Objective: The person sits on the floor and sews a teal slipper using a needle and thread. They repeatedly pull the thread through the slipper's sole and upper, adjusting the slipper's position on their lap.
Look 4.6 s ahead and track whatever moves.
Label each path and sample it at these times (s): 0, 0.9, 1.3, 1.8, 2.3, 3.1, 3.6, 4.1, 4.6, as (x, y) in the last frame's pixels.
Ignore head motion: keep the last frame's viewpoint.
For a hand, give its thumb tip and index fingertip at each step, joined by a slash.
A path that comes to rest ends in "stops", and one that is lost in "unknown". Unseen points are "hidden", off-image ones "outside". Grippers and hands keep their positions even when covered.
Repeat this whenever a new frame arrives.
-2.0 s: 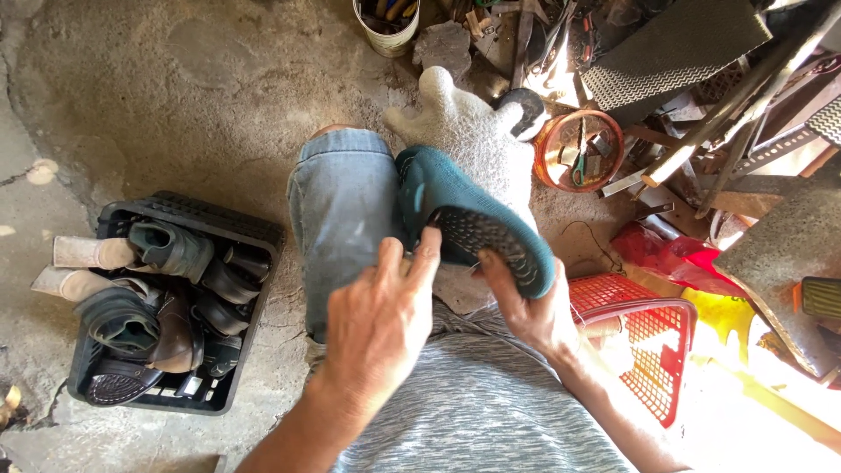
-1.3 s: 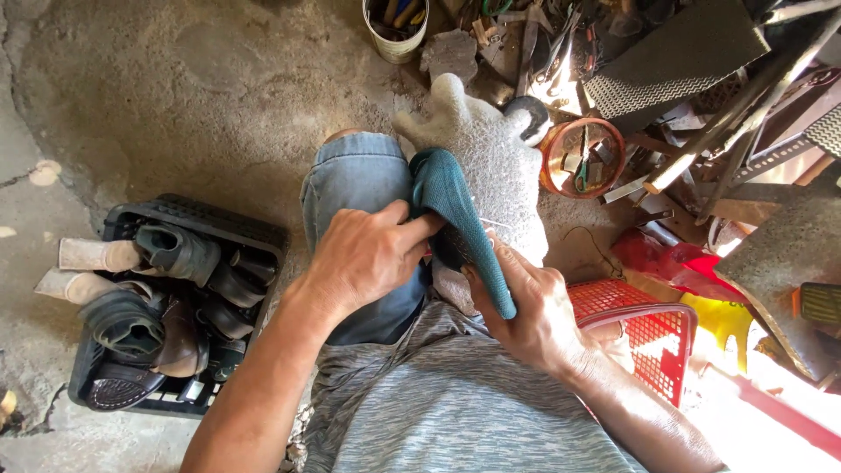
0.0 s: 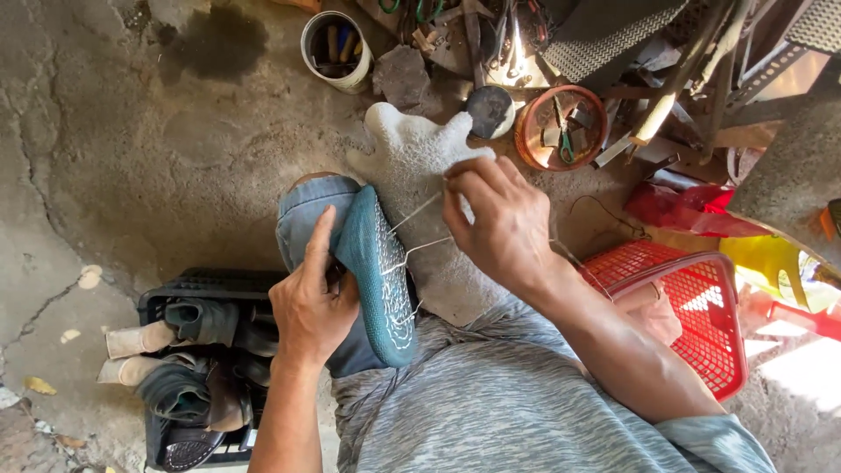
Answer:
teal slipper: (377, 273) (384, 268) (384, 275) (384, 275) (383, 271) (408, 258) (403, 266) (419, 261) (439, 241)
sewing awl needle: hidden hidden (286, 339) (308, 326) (389, 271) (411, 278) (392, 305) (402, 304) (397, 285)
white thread: (419, 210) (411, 242) (335, 289) (367, 264) (354, 257) (372, 256) (574, 275) (455, 294) (482, 265)
left hand: (344, 272)/(328, 211) (365, 264)/(343, 203) (331, 326)/(249, 284) (337, 307)/(336, 307) (370, 278)/(375, 259) (384, 265)/(383, 268) (385, 290)/(385, 288) (403, 287)/(410, 288) (392, 305)/(394, 294)
right hand: (445, 191)/(450, 196) (428, 245)/(408, 213) (425, 249)/(408, 223) (514, 269)/(519, 274) (443, 329)/(437, 220) (478, 306)/(452, 260) (633, 240)/(571, 255) (495, 316)/(481, 292) (536, 259)/(524, 282)

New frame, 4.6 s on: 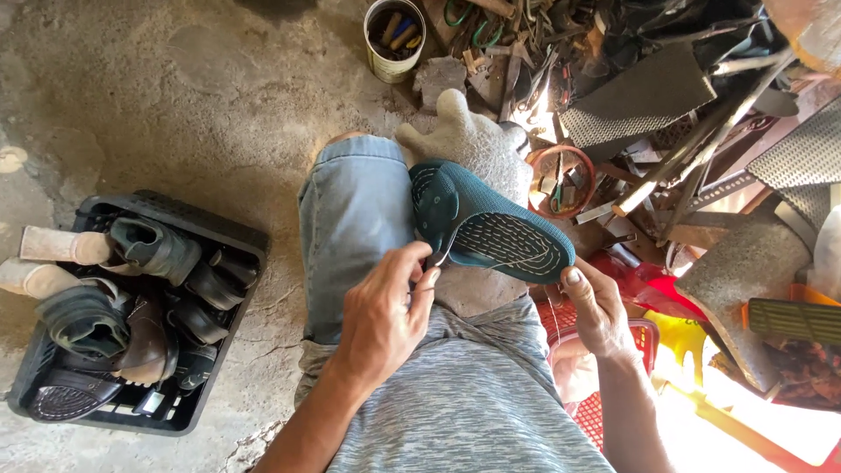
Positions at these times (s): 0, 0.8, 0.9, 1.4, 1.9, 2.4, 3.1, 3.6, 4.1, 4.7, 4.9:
teal slipper: (484, 226) (493, 219) (493, 218) (494, 218) (474, 211) (458, 218) (471, 230) (466, 229) (467, 238) stops
sewing awl needle: (440, 252) (456, 234) (458, 232) (447, 234) hidden hidden hidden hidden (312, 286) (391, 286) (422, 267)
white thread: (506, 263) (503, 256) (503, 255) (492, 263) (496, 232) (500, 227) (601, 251) (589, 272) (380, 253) (418, 237) (419, 237)
left hand: (429, 270)/(435, 261) (446, 279)/(459, 236) (447, 277)/(459, 234) (438, 272)/(453, 233) (422, 237)/(431, 243) (412, 229)/(415, 223) (401, 237)/(411, 164) (401, 235)/(416, 165) (362, 285)/(296, 224) (401, 265)/(408, 257) (407, 257)/(403, 247)
right hand: (564, 268)/(540, 287) (533, 245)/(521, 242) (534, 244)/(521, 241) (502, 265)/(499, 264) (483, 277)/(485, 236) (563, 244)/(563, 244) (498, 239)/(491, 234) (472, 231)/(466, 208) (479, 240)/(471, 231) (588, 309)/(555, 282) (499, 326)/(495, 223)

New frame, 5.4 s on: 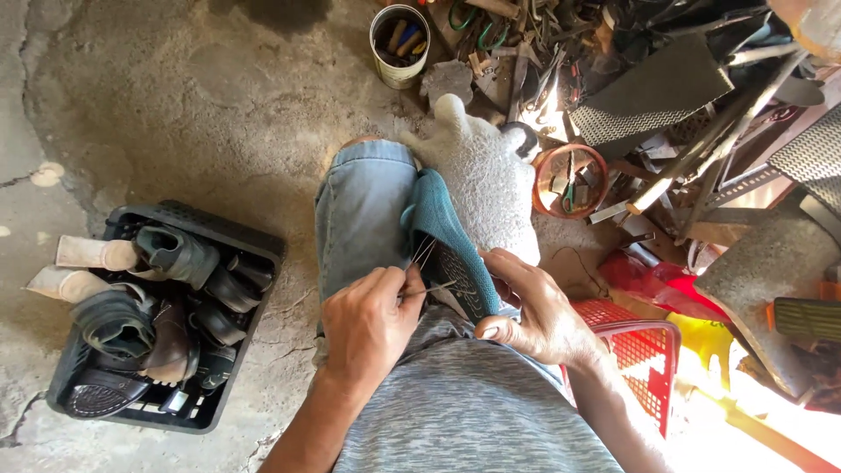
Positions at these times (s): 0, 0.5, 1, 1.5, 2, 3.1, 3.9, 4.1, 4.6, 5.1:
teal slipper: (453, 244) (463, 242) (466, 242) (466, 243) (470, 242) (468, 246) (489, 230) (486, 227) (491, 226) (483, 229)
sewing awl needle: (431, 289) (430, 276) (428, 274) (430, 270) (432, 282) (456, 291) (413, 244) (464, 254) (470, 248) (452, 242)
white thread: (423, 252) (429, 246) (432, 246) (435, 246) (439, 248) (465, 284) (505, 276) (511, 273) (513, 276) (506, 255)
left hand: (412, 271)/(399, 301) (420, 269)/(414, 270) (416, 267)/(414, 270) (421, 262)/(417, 269) (435, 269)/(428, 276) (458, 285)/(457, 289) (416, 270)/(411, 248) (442, 300)/(449, 264) (454, 291)/(468, 253) (427, 276)/(447, 246)
right hand: (480, 339)/(464, 255) (497, 327)/(473, 257) (509, 325)/(479, 259) (512, 326)/(481, 271) (527, 325)/(488, 270) (522, 325)/(506, 273) (542, 252)/(533, 270) (543, 249)/(528, 262) (540, 257)/(526, 260) (501, 279)/(501, 250)

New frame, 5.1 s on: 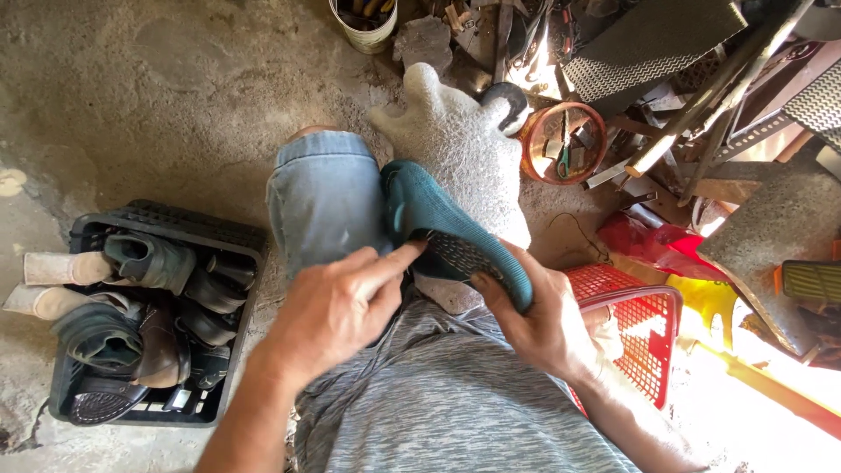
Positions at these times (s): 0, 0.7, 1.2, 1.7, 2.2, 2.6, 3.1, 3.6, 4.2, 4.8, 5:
teal slipper: (453, 231) (425, 243) (440, 252) (447, 250) (433, 252) (426, 254) (426, 254) (431, 253) stops
sewing awl needle: (424, 242) hidden hidden hidden hidden (281, 308) (369, 314) (426, 281) (407, 303) (414, 274) (420, 280)
white thread: (487, 249) (475, 218) (580, 247) (594, 283) (595, 303) (352, 271) (385, 255) (395, 240) (460, 236) (474, 276) (447, 300)
left hand: (399, 283)/(419, 247) (383, 252)/(386, 246) (370, 255)/(385, 171) (386, 255)/(387, 186) (388, 260)/(356, 179) (341, 299)/(252, 235) (383, 285)/(395, 275) (400, 263)/(406, 272) (413, 291)/(414, 297) (424, 280)/(425, 306) (428, 284)/(431, 302)
right hand: (479, 281)/(479, 247) (532, 249)/(551, 216) (465, 250)/(455, 243) (457, 242)/(445, 221) (457, 261)/(443, 251) (459, 256)/(450, 241) (558, 317)/(536, 317) (508, 290)/(483, 277) (479, 248)/(483, 227) (549, 307)/(500, 249) (511, 319)/(474, 258)

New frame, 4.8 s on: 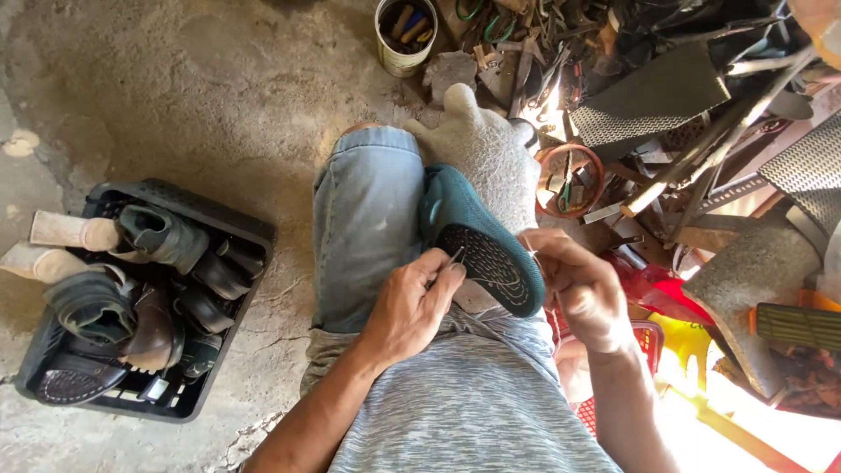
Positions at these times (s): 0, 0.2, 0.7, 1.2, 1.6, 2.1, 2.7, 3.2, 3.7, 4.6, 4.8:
teal slipper: (481, 239) (481, 241) (487, 233) (495, 215) (499, 213) (492, 220) (476, 226) (448, 239) (455, 240) (471, 242) (471, 242)
sewing awl needle: (448, 264) (454, 270) (465, 265) (465, 241) (479, 232) (470, 231) hidden hidden hidden (399, 269) (388, 276)
white thread: (506, 269) (479, 290) (486, 276) (508, 254) (510, 254) (496, 266) (551, 262) (597, 259) (615, 298) (439, 247) (439, 243)
left hand: (458, 270)/(454, 296) (462, 274)/(461, 292) (471, 267)/(471, 281) (439, 287)/(447, 248) (456, 272)/(476, 238) (438, 259)/(468, 242) (433, 248)/(445, 245) (400, 257)/(408, 256) (424, 247)/(409, 254) (409, 272)/(380, 290) (411, 271)/(407, 280)
right hand: (579, 298)/(529, 249) (544, 307)/(503, 257) (530, 295)/(520, 268) (531, 235)/(524, 245) (526, 236)/(524, 260) (507, 257)/(507, 264) (517, 286)/(511, 256) (491, 242)/(493, 222) (503, 242)/(496, 224) (521, 271)/(505, 267) (594, 301)/(572, 311)

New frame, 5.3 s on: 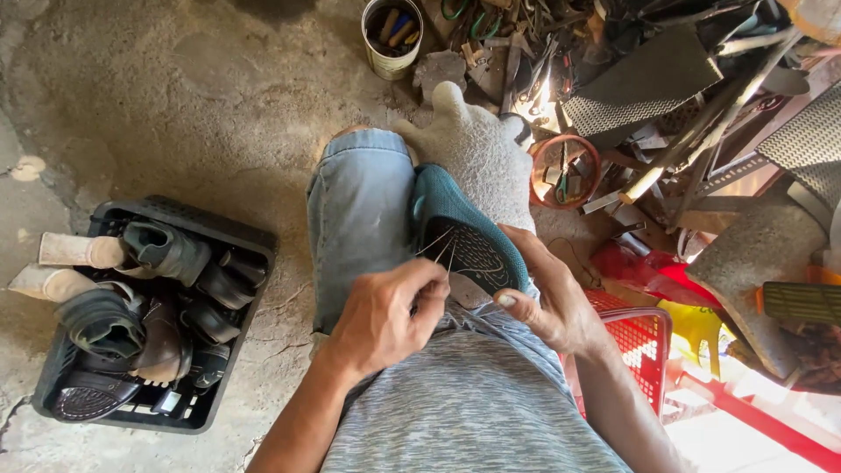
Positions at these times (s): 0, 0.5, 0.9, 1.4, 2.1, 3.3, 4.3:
sewing awl needle: (427, 297) (466, 273) (467, 269) (463, 268) (453, 292) (427, 251) (468, 246)
white thread: (440, 247) (438, 241) (447, 238) (453, 238) (470, 281) (502, 265) (491, 269)
left hand: (445, 285)/(447, 287) (441, 262)/(433, 274) (445, 254)/(435, 270) (454, 259)/(457, 258) (464, 274)/(471, 278) (417, 277)/(422, 253) (438, 284)/(463, 247)
right hand: (498, 301)/(489, 227) (506, 311)/(509, 288) (509, 308)/(523, 294) (515, 304)/(513, 282) (541, 316)/(507, 237) (533, 245)/(532, 265) (506, 263)/(501, 257)

